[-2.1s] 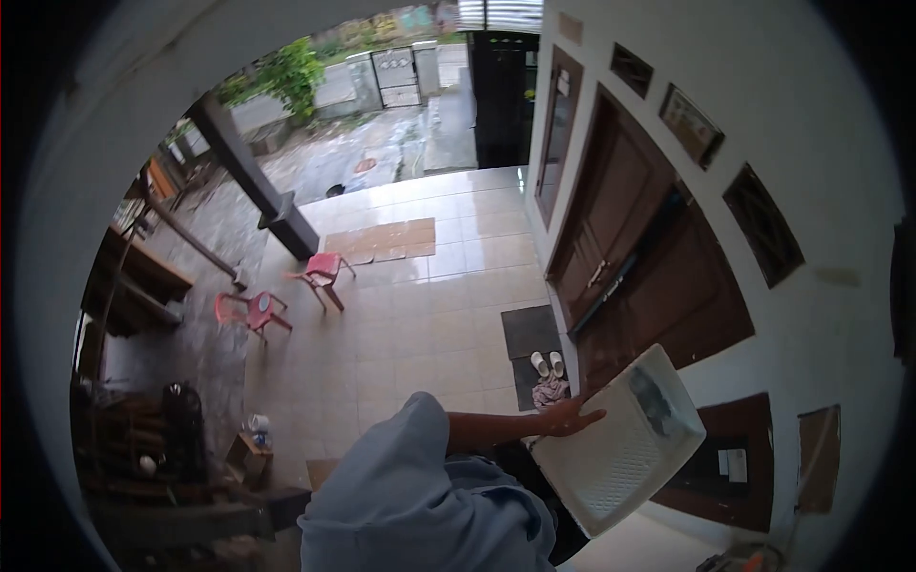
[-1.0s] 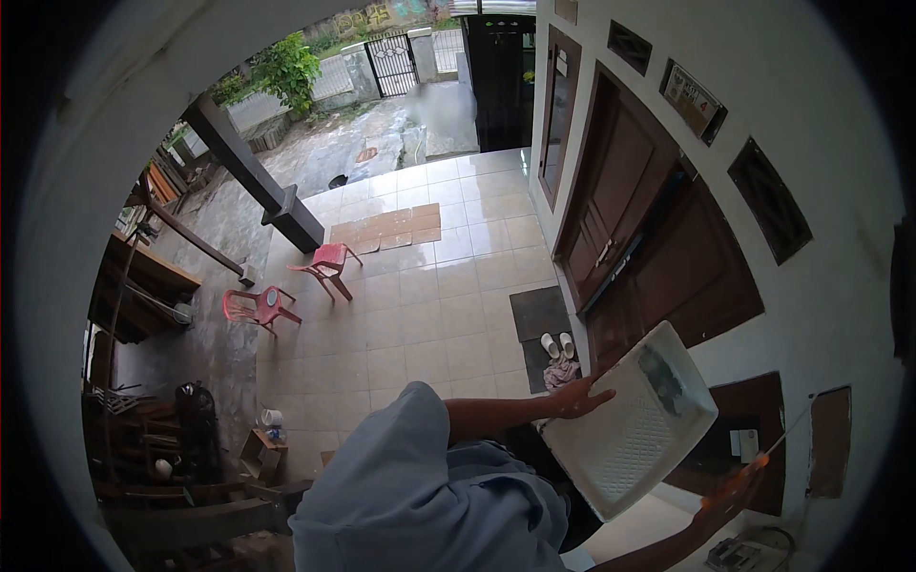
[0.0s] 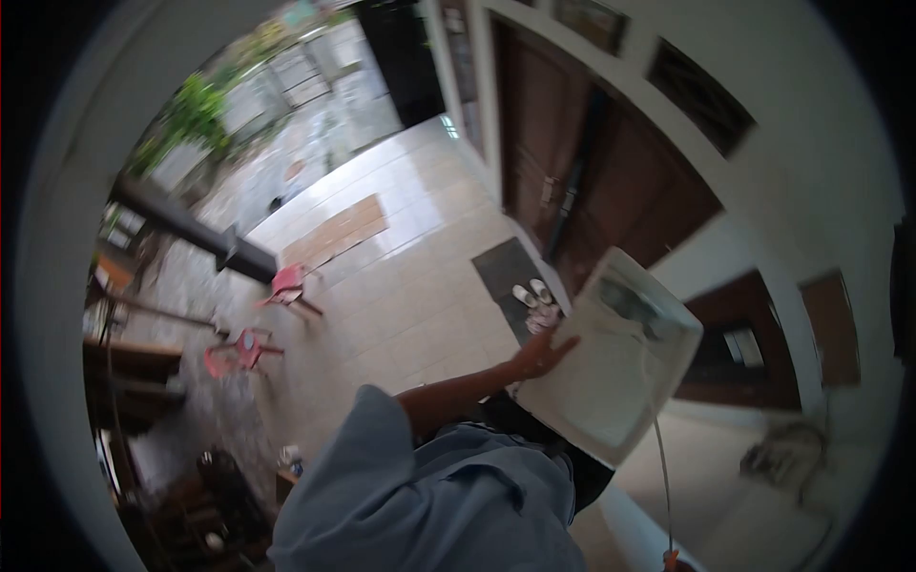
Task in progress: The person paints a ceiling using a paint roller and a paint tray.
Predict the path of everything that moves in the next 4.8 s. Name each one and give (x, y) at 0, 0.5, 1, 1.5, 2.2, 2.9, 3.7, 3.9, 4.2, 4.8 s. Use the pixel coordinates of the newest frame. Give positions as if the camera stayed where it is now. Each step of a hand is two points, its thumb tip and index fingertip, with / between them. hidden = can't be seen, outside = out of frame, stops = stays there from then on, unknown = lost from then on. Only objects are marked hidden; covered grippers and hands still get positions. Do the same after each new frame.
white plastic paint tray: (608, 359) (626, 358) (623, 364) (621, 364) (619, 367) (618, 369) (630, 366) stops
long paint roller with orange handle: (660, 436) (646, 434) (620, 425) (616, 431) (617, 428) (623, 443) (746, 399) (846, 345) hidden (881, 286)
right hand: (674, 567)/(665, 564) (622, 554)/(647, 524) (609, 516)/(625, 500) (576, 501)/(582, 479) outside (597, 523)/(597, 522) (689, 528)/(707, 512) (780, 458)/(800, 430) (860, 379)/(866, 359) (822, 365)/(836, 357)

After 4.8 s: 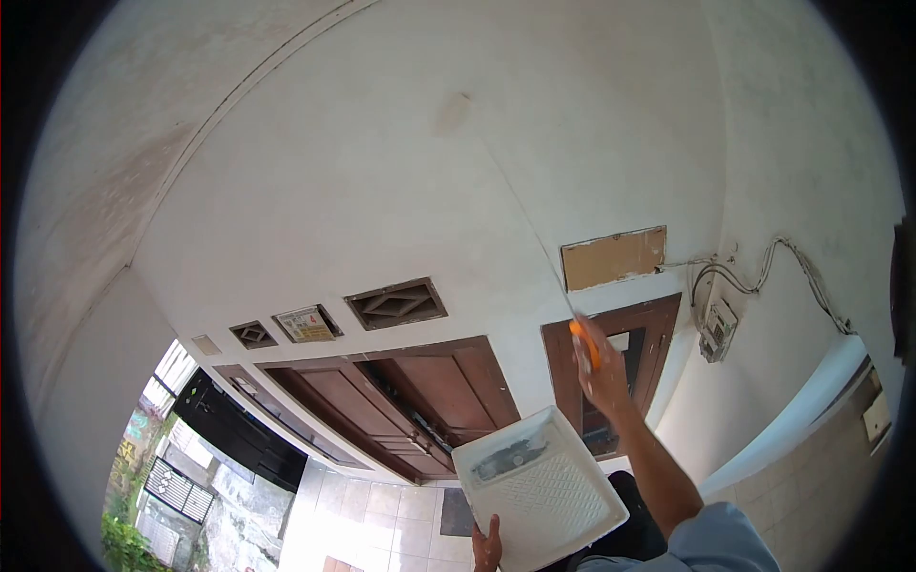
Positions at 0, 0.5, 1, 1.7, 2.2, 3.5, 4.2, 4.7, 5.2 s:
white plastic paint tray: (540, 489) (539, 490) (541, 491) (540, 491) (541, 490) (530, 490) (512, 505) (517, 495) (531, 491)
long paint roller with orange handle: (541, 246) (565, 336) (544, 208) (550, 252) (569, 351) (611, 483) (575, 254) (597, 340) (557, 294)
right hand: (578, 343)/(583, 318) (601, 423)/(606, 407) (594, 308)/(587, 303) (589, 343)/(580, 344) (600, 427)/(591, 437) (699, 517)/(699, 503) (650, 369)/(649, 346) (635, 432)/(633, 413) (601, 395)/(596, 384)

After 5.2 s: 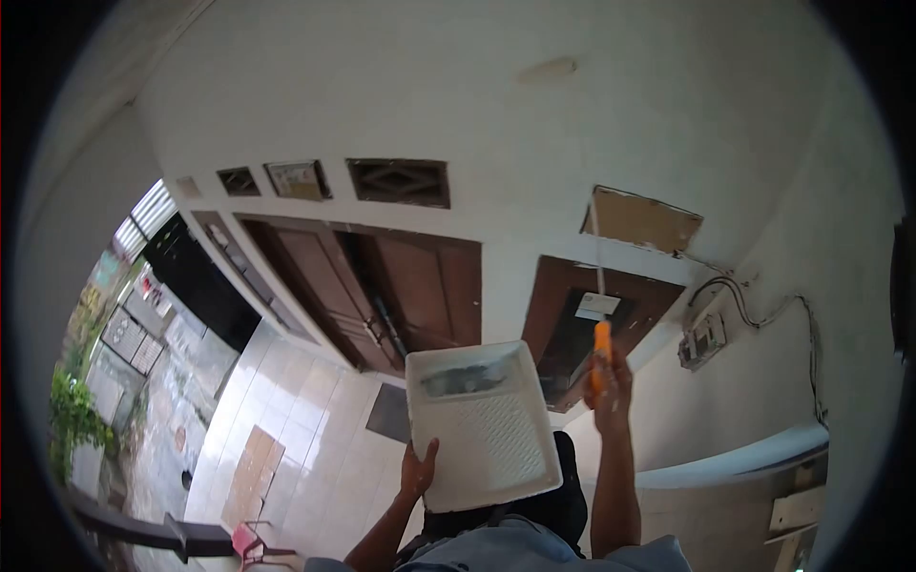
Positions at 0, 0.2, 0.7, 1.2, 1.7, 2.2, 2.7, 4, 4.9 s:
long paint roller with orange handle: (595, 229) (587, 294) (570, 178) (608, 342) (587, 427) (578, 435) (588, 414) (575, 418) (588, 420)
right hand: (602, 356)/(598, 342) (578, 399)/(572, 390) (593, 309)/(584, 293) (607, 444)/(606, 438) (655, 499)/(658, 504) (662, 505)/(665, 485) (758, 454)/(709, 462) (706, 481)/(689, 487) (724, 479)/(704, 483)

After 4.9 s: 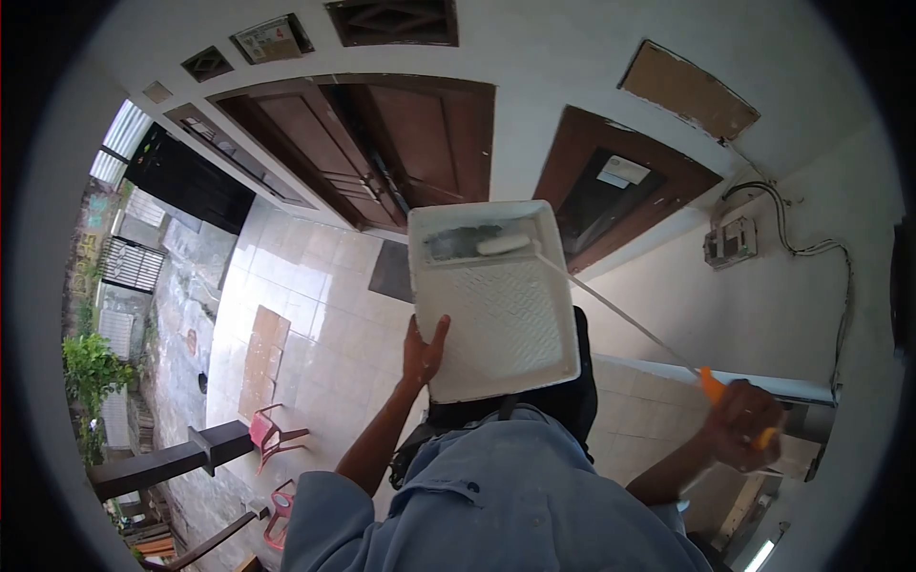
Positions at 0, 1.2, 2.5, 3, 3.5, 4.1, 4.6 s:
long paint roller with orange handle: (633, 323) (622, 323) (646, 325) hidden (786, 67) (731, 132) (713, 109)
right hand: (767, 444)/(745, 438) (773, 446)/(751, 443) (817, 445)/(798, 443) unknown

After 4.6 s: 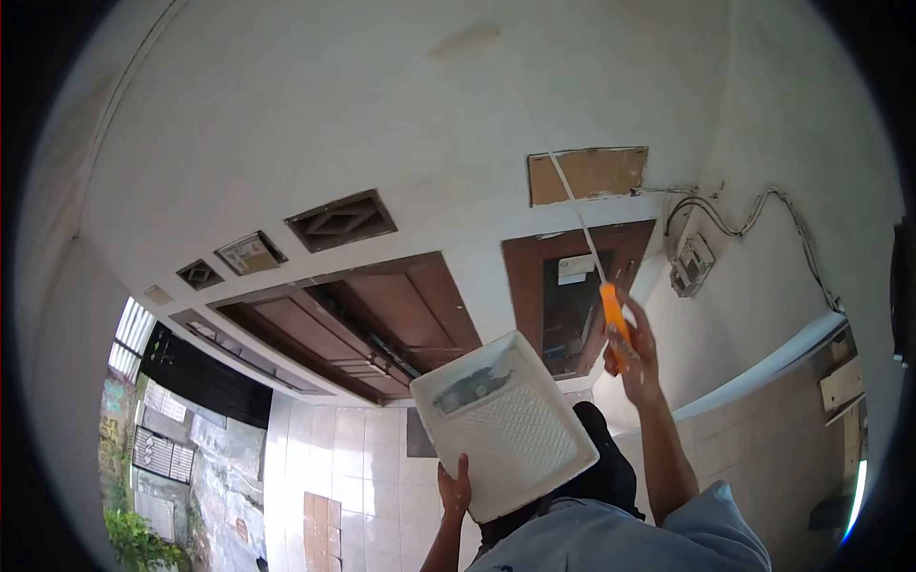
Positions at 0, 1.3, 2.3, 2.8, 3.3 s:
long paint roller with orange handle: (572, 203) (562, 262) (554, 258) (585, 195) (618, 119)
right hand: (612, 329)/(617, 298) (587, 371)/(578, 369) (579, 360)/(563, 360) unknown

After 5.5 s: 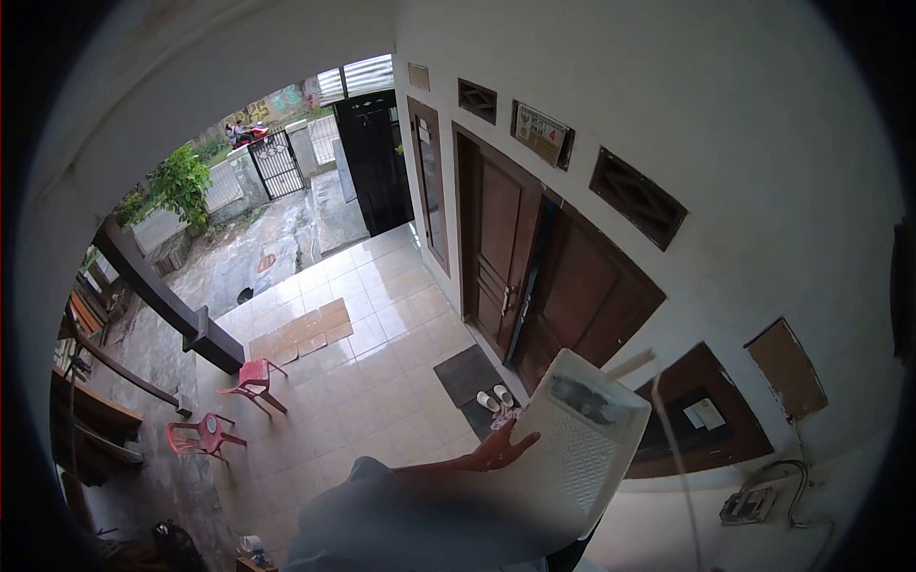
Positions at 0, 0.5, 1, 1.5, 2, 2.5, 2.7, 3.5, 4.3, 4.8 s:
long paint roller with orange handle: (684, 486) (850, 296) (778, 377) (740, 410) (631, 514) (637, 521) (659, 519) (665, 487) (650, 491) (637, 507)
right hand: outside/(728, 562) (816, 427)/(843, 401) (719, 457)/(736, 442) (697, 496)/(706, 487) outside outside outside outside outside outside

